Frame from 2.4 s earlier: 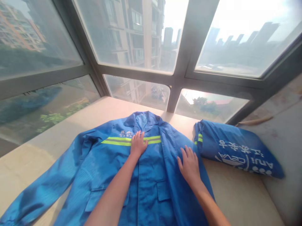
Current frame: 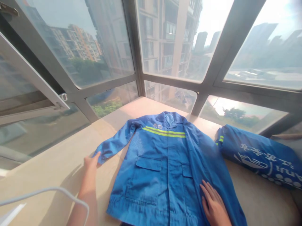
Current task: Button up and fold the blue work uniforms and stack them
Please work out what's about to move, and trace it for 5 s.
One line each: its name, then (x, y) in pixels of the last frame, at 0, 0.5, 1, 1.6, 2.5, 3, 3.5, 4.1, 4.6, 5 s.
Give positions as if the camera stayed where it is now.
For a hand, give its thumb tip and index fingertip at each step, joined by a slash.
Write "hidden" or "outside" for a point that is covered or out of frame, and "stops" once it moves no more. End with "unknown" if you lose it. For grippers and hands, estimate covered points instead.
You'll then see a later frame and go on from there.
left hand: (103, 152)/(97, 153) (92, 126)/(88, 126) (106, 77)/(102, 82) (168, 184)/(171, 176) unknown
right hand: (204, 198)/(201, 186) (204, 198)/(201, 186) (204, 198)/(200, 186) (200, 191)/(198, 182) (157, 190)/(155, 184) (148, 201)/(149, 203) unknown

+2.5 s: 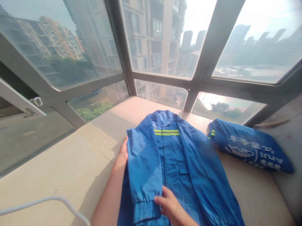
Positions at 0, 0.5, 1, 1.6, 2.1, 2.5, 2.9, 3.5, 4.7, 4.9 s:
blue work jacket with yellow chest stripes: (166, 161) (164, 159) (163, 158) (163, 157) (164, 162) (166, 162) (167, 164) (165, 163) (163, 151) (163, 151)
right hand: (156, 195)/(153, 188) (147, 207)/(147, 209) unknown

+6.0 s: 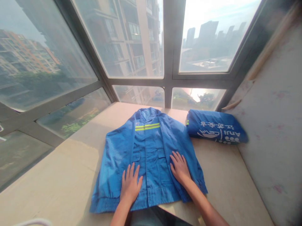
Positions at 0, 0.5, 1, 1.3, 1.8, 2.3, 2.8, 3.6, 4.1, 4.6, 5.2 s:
blue work jacket with yellow chest stripes: (146, 152) (146, 152) (148, 152) (148, 151) (147, 153) (143, 157) (142, 158) (144, 156) (145, 155) stops
left hand: (139, 177)/(139, 166) (170, 187)/(173, 178) (207, 205)/(194, 178) (197, 185)/(188, 171) (172, 182)/(166, 171) (169, 195)/(167, 187) (162, 189)/(158, 179) (182, 195)/(182, 180) (179, 195)/(179, 182) (182, 196)/(181, 181) (180, 212)/(191, 190)
right hand: (173, 165)/(170, 157) (200, 173)/(200, 168) (198, 173)/(195, 175) (197, 175)/(190, 175) (184, 140)/(180, 141) (176, 127)/(175, 127) (152, 130)/(155, 128) (175, 138)/(178, 133) (178, 130)/(177, 128) unknown

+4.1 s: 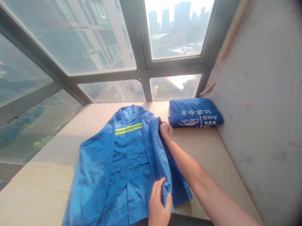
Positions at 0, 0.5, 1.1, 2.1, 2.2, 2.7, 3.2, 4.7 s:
left hand: (167, 194)/(166, 180) (170, 195)/(168, 179) (171, 209)/(179, 184) (154, 213)/(164, 194) (160, 211)/(168, 192) (181, 210)/(184, 190) (175, 196)/(177, 193) unknown

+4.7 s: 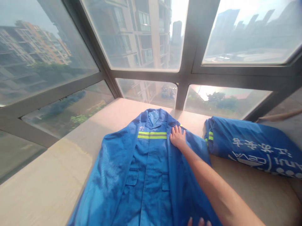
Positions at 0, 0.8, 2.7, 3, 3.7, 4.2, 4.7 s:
blue work jacket with yellow chest stripes: (147, 175) (146, 177) (138, 180) (138, 179) (148, 181) (159, 177) (159, 181)
right hand: (171, 134)/(173, 128) outside (157, 151)/(152, 143) (156, 158)/(152, 151) (168, 152)/(167, 141) (174, 148)/(176, 143) (173, 151)/(170, 143)

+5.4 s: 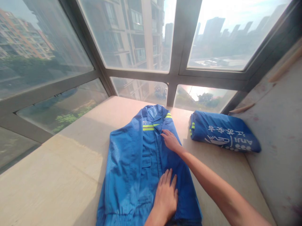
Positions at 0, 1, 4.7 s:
blue work jacket with yellow chest stripes: (151, 162) (150, 162) (160, 157)
left hand: (175, 191)/(177, 174) (173, 190)/(176, 178) outside/(162, 208)
right hand: (165, 139)/(159, 135) (169, 158)/(163, 148) unknown

